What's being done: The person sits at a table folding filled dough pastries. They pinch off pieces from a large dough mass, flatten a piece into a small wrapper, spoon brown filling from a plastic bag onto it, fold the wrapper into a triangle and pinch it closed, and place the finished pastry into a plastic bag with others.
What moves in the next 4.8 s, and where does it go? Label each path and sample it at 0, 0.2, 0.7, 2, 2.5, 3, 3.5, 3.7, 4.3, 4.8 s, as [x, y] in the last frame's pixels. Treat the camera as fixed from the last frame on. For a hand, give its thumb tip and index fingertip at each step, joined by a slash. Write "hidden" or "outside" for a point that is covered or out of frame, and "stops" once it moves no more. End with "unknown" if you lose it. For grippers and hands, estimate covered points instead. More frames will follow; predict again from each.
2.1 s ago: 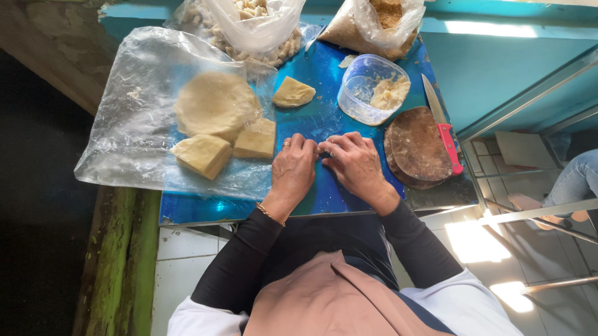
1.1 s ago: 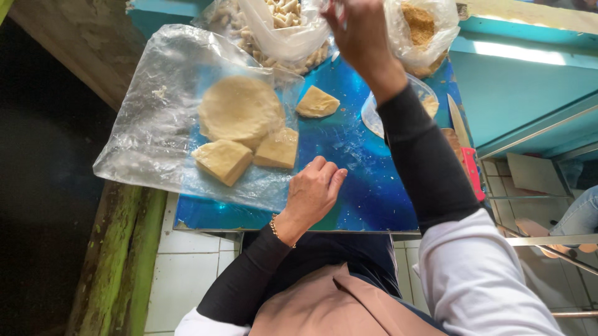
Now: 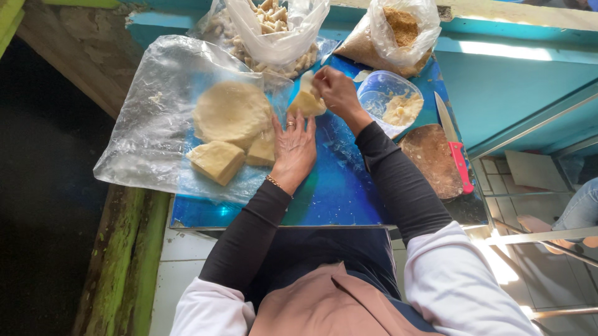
thin dough wrapper: [309, 86] [331, 88] [339, 173] [342, 178] [344, 179] [344, 180] [344, 180] [344, 180] [344, 188] [343, 186]
small plastic spoon: hidden hidden hidden hidden hidden hidden hidden hidden [403, 44] [417, 41]
left hand: [307, 138]/[309, 114] [306, 138]/[309, 117] [323, 184]/[329, 175] [326, 193]/[328, 189] [326, 193]/[328, 189] [326, 194]/[328, 190] [326, 195]/[328, 190] [326, 198]/[327, 191] [326, 210]/[328, 198] unknown
right hand: [315, 81]/[316, 81] [340, 81]/[339, 81] [344, 190]/[339, 177] [363, 176]/[339, 165] [362, 169]/[343, 160] [365, 168]/[344, 161] [376, 171]/[358, 165] [420, 82]/[413, 75] [404, 43]/[404, 44] [447, 35]/[440, 37]

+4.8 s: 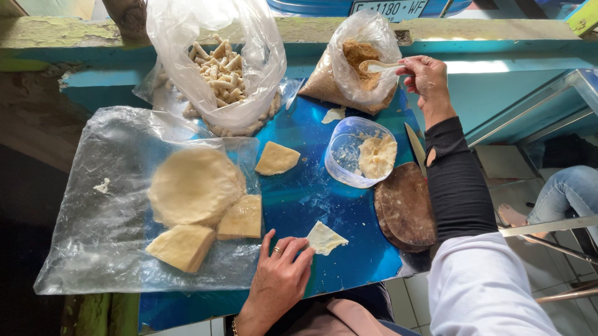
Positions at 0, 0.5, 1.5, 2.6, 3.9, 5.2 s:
thin dough wrapper: [324, 237] [323, 236] [324, 234] [324, 235] [321, 233] [317, 220]
small plastic spoon: [379, 66] [370, 141] [334, 231] hidden hidden hidden
right hand: [407, 59]/[401, 62] [404, 126]/[398, 130] [356, 234]/[351, 228] [383, 65]/[367, 59] [328, 241]/[332, 223] [319, 224]/[321, 219]

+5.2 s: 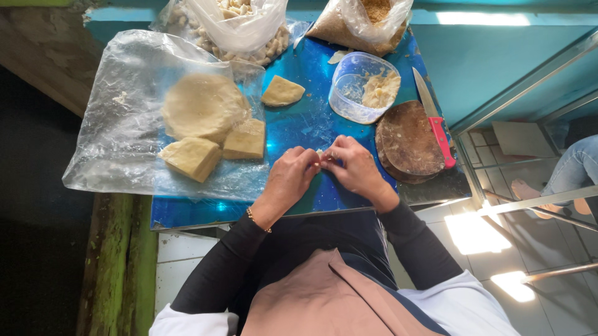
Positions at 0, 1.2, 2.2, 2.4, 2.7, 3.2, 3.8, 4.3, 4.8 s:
thin dough wrapper: [320, 158] [320, 155] outside hidden hidden hidden hidden hidden hidden
thin dough wrapper: hidden hidden hidden hidden hidden hidden [327, 102] [321, 164] [328, 167]
left hand: [316, 165]/[314, 163] [318, 158]/[315, 152] [319, 137]/[315, 144] [316, 137]/[308, 145] [318, 140]/[309, 148] [300, 125]/[297, 107] [295, 97]/[307, 99] [313, 156]/[311, 154] [314, 176]/[308, 174]
right hand: [323, 163]/[324, 159] [328, 157]/[329, 154] [362, 12]/[361, 3] [276, 2]/outside [285, 95]/[285, 89] [284, 78]/[287, 77] [339, 95]/[333, 93] [321, 189]/[316, 173] [382, 108]/[381, 108]

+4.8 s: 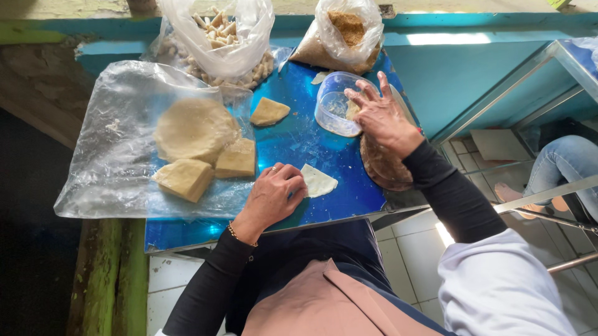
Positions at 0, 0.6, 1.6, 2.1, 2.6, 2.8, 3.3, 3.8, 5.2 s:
small plastic spoon: hidden hidden hidden [356, 38] [361, 48] [362, 39] [358, 73] [324, 177] hidden
left hand: [304, 191]/[299, 190] [305, 190]/[301, 190] [304, 188]/[299, 189] [304, 191]/[298, 190] [315, 215]/[315, 204] [315, 217]/[315, 208] [310, 209]/[306, 206] [299, 185]/[299, 180] [294, 191]/[288, 189]
right hand: [365, 123]/[364, 123] [362, 125]/[354, 113] [342, 169]/[324, 168] [352, 37]/[357, 32] [362, 37]/[362, 36] [379, 30]/[378, 32] [386, 70]/[380, 74] [351, 176]/[345, 170] [348, 115]/[344, 111]

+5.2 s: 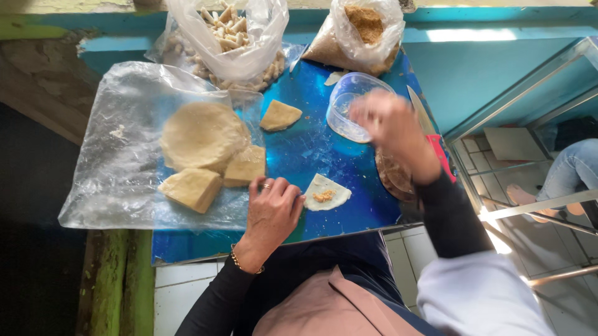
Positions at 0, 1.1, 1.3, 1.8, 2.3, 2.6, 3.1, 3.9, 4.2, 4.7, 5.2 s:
thin dough wrapper: [325, 193] [323, 189] [321, 186] [318, 183] [317, 178] [320, 178] [323, 176] [317, 174] [320, 170] [316, 168] hidden
left hand: [304, 198]/[298, 196] [318, 210]/[317, 201] [315, 202]/[316, 199] [313, 182]/[311, 177] [316, 191]/[314, 187] [314, 180]/[312, 178] [316, 181]/[314, 180] [314, 176]/[312, 174] [315, 173]/[312, 174] [315, 163]/[310, 168] [314, 166]/[306, 176]
right hand: [362, 119]/[359, 114] [332, 208]/[331, 190] [326, 209]/[324, 193] [321, 191]/[323, 184] [321, 186]/[323, 182] [326, 187]/[327, 182] [325, 188]/[327, 177] [322, 180]/[323, 176] [323, 175]/[323, 170] [319, 177]/[316, 165] unknown

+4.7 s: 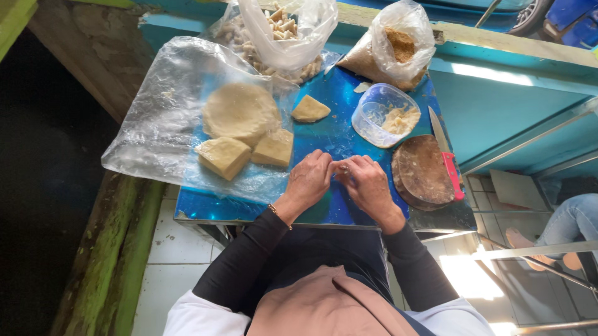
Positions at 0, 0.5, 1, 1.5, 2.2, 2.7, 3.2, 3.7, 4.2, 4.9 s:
thin dough wrapper: hidden hidden hidden hidden hidden [315, 86] [348, 146] [344, 183] stops
left hand: [334, 162]/[328, 166] [334, 163]/[324, 172] [333, 165]/[323, 174] [317, 157]/[319, 153] [313, 148]/[315, 133] [319, 143]/[314, 116] [312, 141]/[320, 124] [322, 194]/[329, 191] stops

